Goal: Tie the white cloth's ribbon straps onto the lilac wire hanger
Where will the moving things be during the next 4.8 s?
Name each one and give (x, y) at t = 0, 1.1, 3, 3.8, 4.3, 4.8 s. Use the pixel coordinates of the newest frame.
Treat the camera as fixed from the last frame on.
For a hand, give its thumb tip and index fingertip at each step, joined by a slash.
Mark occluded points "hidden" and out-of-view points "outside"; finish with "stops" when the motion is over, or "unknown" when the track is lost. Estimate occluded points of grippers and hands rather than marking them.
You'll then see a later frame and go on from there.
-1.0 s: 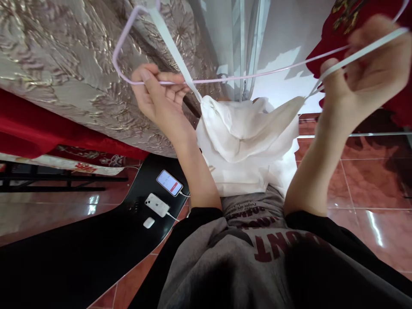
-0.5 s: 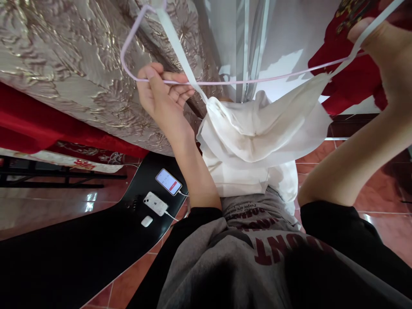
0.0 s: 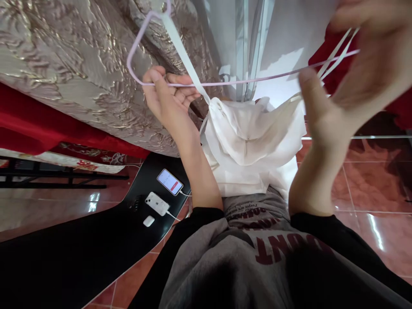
lilac wire hanger: (254, 80) (262, 77) (239, 81) (246, 82) (252, 81) (257, 80)
white cloth with ribbon straps: (250, 144) (241, 142) (247, 145) (239, 143) (239, 142) (245, 144)
left hand: (143, 69)/(161, 72) (72, 87)/(67, 39) (179, 72)/(193, 74) unknown
right hand: (296, 67)/(307, 31) (266, 93)/(263, 80) (265, 87)/(266, 78) (295, 74)/(271, 85) (287, 74)/(268, 85) (292, 74)/(272, 90)

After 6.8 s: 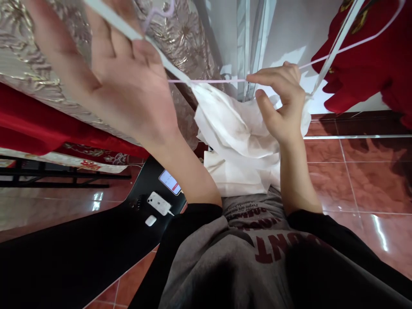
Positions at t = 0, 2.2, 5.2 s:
lilac wire hanger: (248, 80) (249, 76) (259, 68)
white cloth with ribbon straps: (241, 142) (250, 145) (252, 144)
left hand: (67, 24)/(110, 13) (198, 63)/(212, 80) (206, 76)/(203, 74)
right hand: (257, 90)/(246, 83) (317, 33)/(297, 49) (262, 80)/(262, 51)

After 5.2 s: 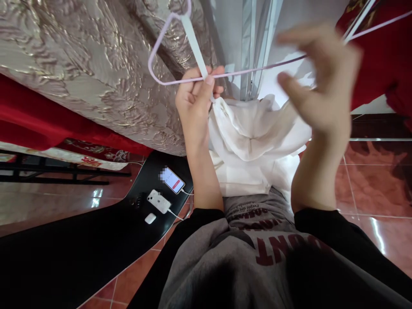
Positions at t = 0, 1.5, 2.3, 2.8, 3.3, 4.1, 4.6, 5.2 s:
lilac wire hanger: (264, 68) (259, 74) (255, 75) (257, 78) (258, 77) (269, 77) (276, 77) (265, 71)
white cloth with ribbon straps: (254, 144) (256, 146) (250, 147) (254, 142) (253, 146) (243, 144) (246, 145) (250, 147)
left hand: (210, 75)/(207, 73) (181, 71)/(197, 76) (177, 69)/(193, 77) (178, 68)/(192, 77) (184, 72)/(198, 79) (150, 56)/(136, 33) (166, 56)/(166, 56) (180, 68)/(191, 82)
right hand: (267, 80)/(267, 51) (322, 77)/(318, 73) (296, 86)/(303, 79) unknown

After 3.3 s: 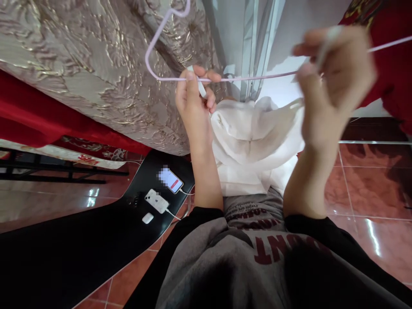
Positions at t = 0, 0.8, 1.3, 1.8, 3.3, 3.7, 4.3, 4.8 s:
lilac wire hanger: (261, 77) (272, 78) (278, 78) (268, 72) (265, 72) (269, 75) (273, 77) (268, 79)
white cloth with ribbon straps: (254, 146) (244, 143) (247, 145) (251, 146) hidden (246, 147) (247, 144) (245, 148)
left hand: (187, 70)/(201, 77) (154, 54)/(141, 29) (169, 54)/(170, 54) (183, 66)/(194, 81) (182, 60)/(192, 79) (203, 84)/(205, 88) (112, 24)/outside (200, 90)/(186, 63)
right hand: (304, 69)/(291, 55) (308, 77)/(265, 84) (310, 76)/(265, 84) (327, 85)/(306, 80) unknown

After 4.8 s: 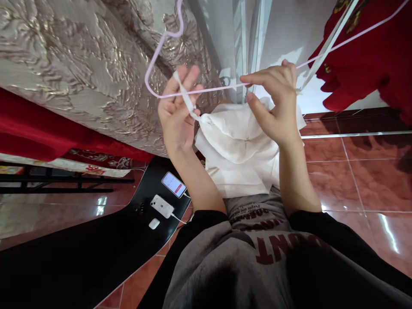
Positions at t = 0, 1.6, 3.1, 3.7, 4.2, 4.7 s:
lilac wire hanger: (257, 82) (252, 72) (267, 77) (258, 76) (255, 78) (257, 79)
white cloth with ribbon straps: (241, 149) (252, 146) (244, 148) (259, 140) (246, 149) (244, 148)
left hand: (193, 97)/(179, 73) (175, 82)/(181, 84) (167, 75)/(183, 81) (144, 74)/(169, 85) (158, 78)/(173, 85) (196, 69)/(185, 52)
right hand: (247, 96)/(238, 86) (311, 46)/(305, 32) (273, 77)/(256, 78) (360, 8)/outside (261, 83)/(258, 77) (255, 90)/(249, 84)

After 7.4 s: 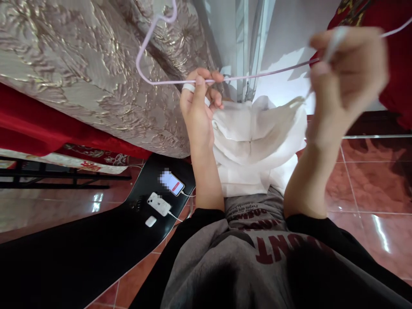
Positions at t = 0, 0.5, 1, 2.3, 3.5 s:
lilac wire hanger: (257, 76) (266, 76) (270, 77) (254, 77) (260, 78)
white cloth with ribbon straps: (254, 146) (248, 147) (242, 146) hidden (245, 140)
left hand: (198, 78)/(206, 80) (176, 125)/(187, 114) unknown
right hand: (389, 64)/(369, 44) (301, 70)/(277, 81) (302, 74)/(279, 86) unknown

